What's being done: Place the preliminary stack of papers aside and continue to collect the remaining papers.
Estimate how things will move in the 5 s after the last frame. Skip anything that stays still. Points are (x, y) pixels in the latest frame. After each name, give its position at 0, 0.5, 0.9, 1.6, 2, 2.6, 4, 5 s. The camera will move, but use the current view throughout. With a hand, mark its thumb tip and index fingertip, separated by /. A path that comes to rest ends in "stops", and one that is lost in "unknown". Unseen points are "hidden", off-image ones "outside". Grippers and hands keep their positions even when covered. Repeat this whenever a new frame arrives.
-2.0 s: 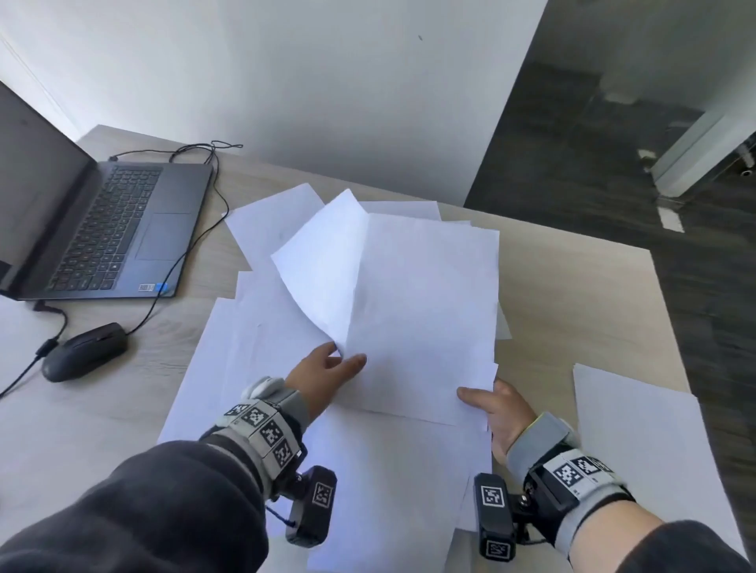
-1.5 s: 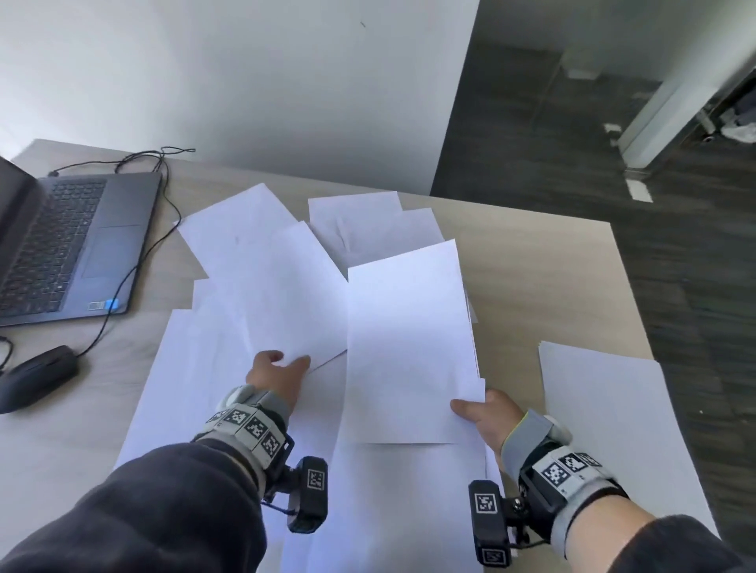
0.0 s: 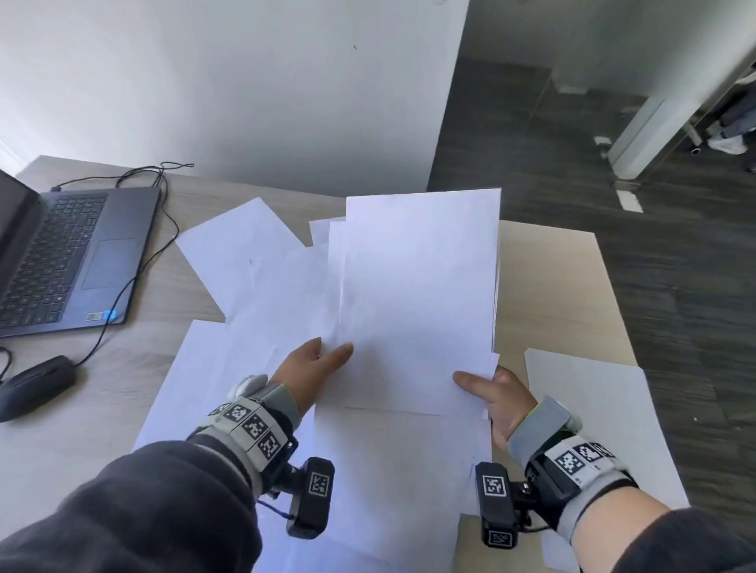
stack of white papers: (413, 319) (396, 425) (404, 421) (429, 242) (416, 328) (417, 332) (485, 399) (578, 463)
left hand: (354, 343)/(340, 349) (356, 427)/(353, 438) (377, 428)/(366, 460) (376, 282)/(378, 293) (364, 335)/(360, 317) (371, 342)/(371, 323) (439, 384)/(445, 376) (540, 434)/(538, 422)
right hand: (453, 378)/(447, 369) (453, 435)/(453, 444) (443, 445)/(457, 450) (489, 300)/(484, 299) (457, 348)/(457, 329) (454, 358)/(453, 342) (554, 421)/(542, 400) (675, 473)/(676, 456)

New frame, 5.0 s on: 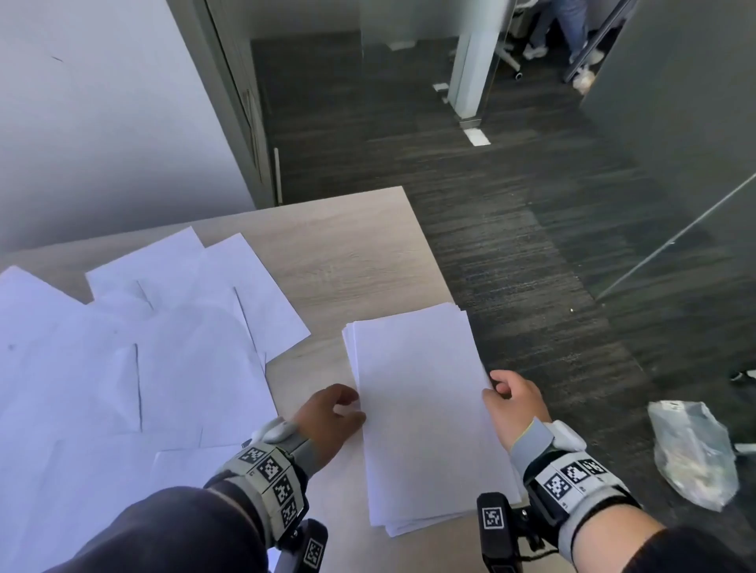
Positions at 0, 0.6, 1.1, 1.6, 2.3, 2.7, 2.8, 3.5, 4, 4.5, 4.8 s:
stack of white papers: (425, 413) (431, 371) stops
bundle of white papers: (200, 537) (200, 537) (182, 517) (169, 477) (144, 480) (128, 492) (134, 490) (197, 404) (205, 389) (208, 398) (274, 365)
left hand: (360, 410)/(359, 398) (170, 524)/(122, 457) (140, 512)/(84, 467) (70, 507)/outside (50, 516)/(17, 496) (45, 500)/(37, 499) (75, 497)/(61, 492) (87, 449)/(81, 439) (112, 480)/(69, 441) (168, 466)/(146, 412) (149, 453)/(135, 412)
right hand: (487, 392)/(486, 376) (296, 405)/(291, 397) (248, 428)/(242, 418) (220, 439)/(227, 417) (212, 437)/(220, 411) (207, 441)/(210, 415) (207, 443)/(206, 417) (251, 422)/(242, 417) (252, 401)/(236, 404) (252, 403)/(258, 404) (310, 374)/(305, 373)

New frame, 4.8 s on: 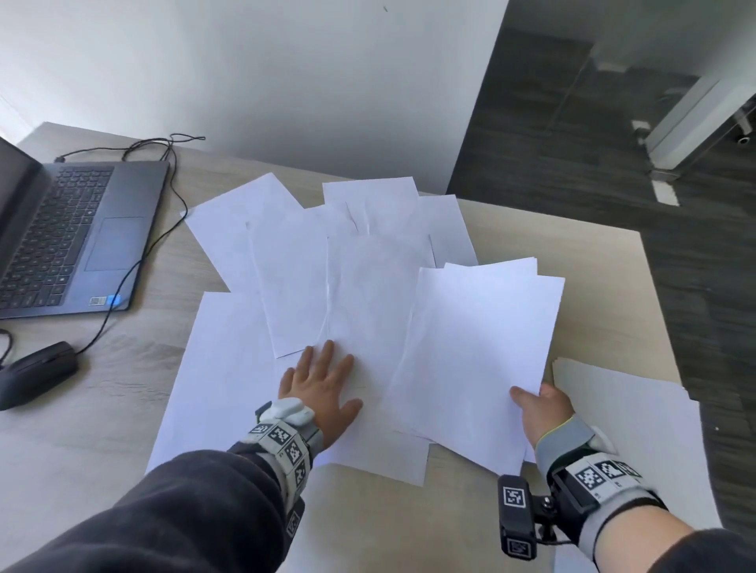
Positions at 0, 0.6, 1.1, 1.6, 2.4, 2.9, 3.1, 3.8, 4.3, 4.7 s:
bundle of white papers: (472, 364) (468, 371) (525, 366) (442, 379) (427, 405) (416, 407) (414, 409) (425, 395) (441, 366) (487, 349)
left hand: (358, 396)/(349, 351) (336, 383)/(314, 343) (313, 363)/(311, 357) (358, 387)/(356, 373) (331, 377)/(302, 346) (356, 376)/(328, 361) (353, 374)/(320, 357) (374, 394)/(378, 375) (368, 352)/(368, 338) (352, 371)/(315, 339)
right hand: (512, 391)/(508, 388) (509, 397)/(504, 394) (556, 397)/(552, 394) (506, 401)/(495, 402) (466, 424)/(464, 414) (458, 428)/(457, 419) (458, 428)/(457, 420) (462, 417)/(480, 390) (498, 405)/(491, 395) (533, 395)/(527, 390)

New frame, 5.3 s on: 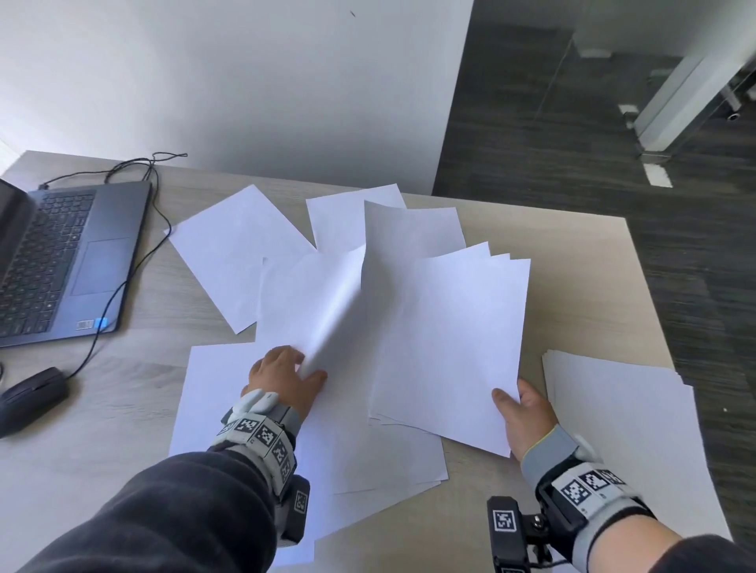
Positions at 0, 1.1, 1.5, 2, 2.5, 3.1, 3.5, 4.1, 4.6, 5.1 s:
bundle of white papers: (451, 348) (417, 354) (373, 350) (297, 343) (301, 344) (302, 348) (313, 346) (342, 377) (386, 330) (405, 346)
white paper sheet: (416, 239) (416, 239) (416, 239) (388, 270) (367, 269) (296, 278) (256, 342) hidden hidden hidden
left hand: (322, 370)/(305, 362) (364, 373)/(330, 345) (343, 387)/(335, 382) (272, 379)/(266, 377) (272, 381)/(267, 378) (268, 372)/(268, 375) (279, 376)/(271, 375) (313, 403)/(305, 402) (331, 393)/(334, 386) (352, 374)/(349, 347)
right hand: (497, 390)/(490, 383) (472, 406)/(465, 396) (446, 376)/(438, 381) (401, 332)/(424, 306) (385, 338)/(416, 298) (358, 346)/(372, 323) (311, 435)/(314, 396) (379, 430)/(382, 396) (444, 381)/(445, 355) (459, 374)/(462, 366)

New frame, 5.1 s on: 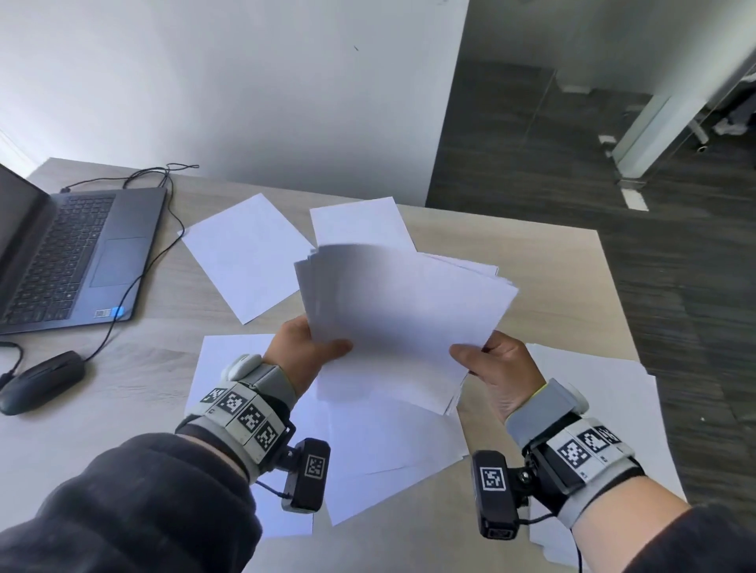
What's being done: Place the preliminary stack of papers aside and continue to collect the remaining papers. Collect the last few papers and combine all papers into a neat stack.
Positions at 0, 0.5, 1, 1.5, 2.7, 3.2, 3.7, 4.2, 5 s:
bundle of white papers: (399, 325) (410, 341) (480, 401) (570, 460) (595, 391) stops
thin pile of white papers: (384, 437) (384, 437) (384, 437) (384, 437) (384, 437) (386, 393) (324, 401) (322, 397) (329, 389)
white paper sheet: (360, 227) (360, 227) (360, 227) (360, 227) (360, 227) (360, 227) (360, 227) (360, 227) (362, 247)
white paper sheet: (230, 366) (230, 366) (230, 366) (230, 366) (230, 366) (256, 425) (279, 415) hidden hidden
left hand: (353, 347)/(350, 328) (371, 369)/(367, 347) (442, 369)/(441, 359) (539, 419)/(539, 412) (397, 388)/(403, 378) (247, 417)/(179, 409) (263, 407)/(230, 379) (249, 382)/(239, 364) (302, 334)/(250, 291)
right hand: (446, 350)/(448, 342) (437, 379)/(440, 361) (542, 415)/(537, 397) (661, 476)/(656, 455) (545, 393)/(532, 380) (424, 386)/(416, 379) (362, 392)/(359, 385) (363, 355)/(359, 350) (360, 286)/(386, 269)

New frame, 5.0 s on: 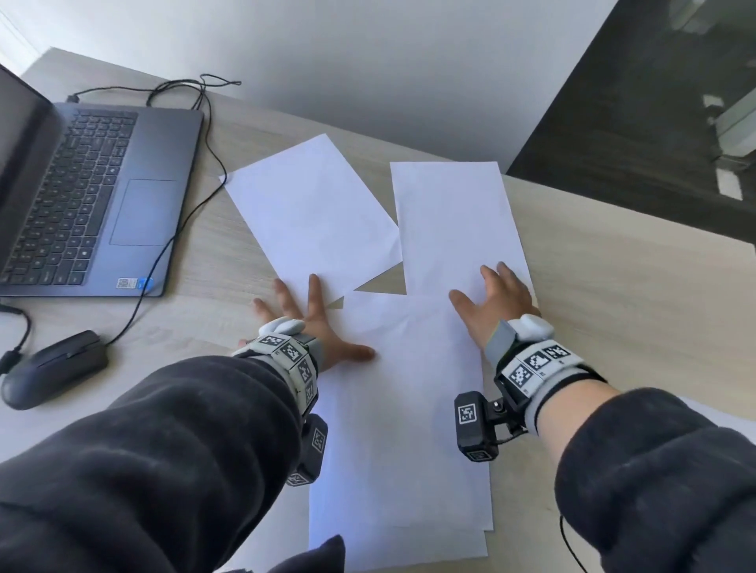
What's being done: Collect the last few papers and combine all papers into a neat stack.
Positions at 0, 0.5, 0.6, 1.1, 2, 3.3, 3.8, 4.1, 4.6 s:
thin pile of white papers: (408, 419) (408, 419) (408, 419) (408, 419) (420, 460) (490, 475) (517, 457) (512, 455) (506, 446)
white paper sheet: (312, 219) (319, 221) (319, 222) (318, 221) (341, 277) (396, 331) (417, 345) (409, 346) (416, 335)
white paper sheet: (458, 234) (470, 225) (475, 223) (450, 250) (437, 316) (533, 395) (543, 416) (524, 420) (511, 413)
left hand: (382, 351)/(312, 276) (381, 353)/(313, 276) (381, 353)/(314, 276) (376, 346)/(314, 276) (352, 383)/(320, 334) (411, 418)/(385, 380) (454, 477)/(428, 421) (434, 446)/(392, 401) (454, 418)/(406, 400)
right hand: (457, 291)/(486, 268) (425, 279)/(466, 244) (437, 269)/(468, 243) (450, 292)/(463, 312) (436, 417)/(440, 361) (524, 545)/(524, 444) (537, 526)/(541, 463) (570, 476)/(583, 434) (586, 451)/(590, 429)

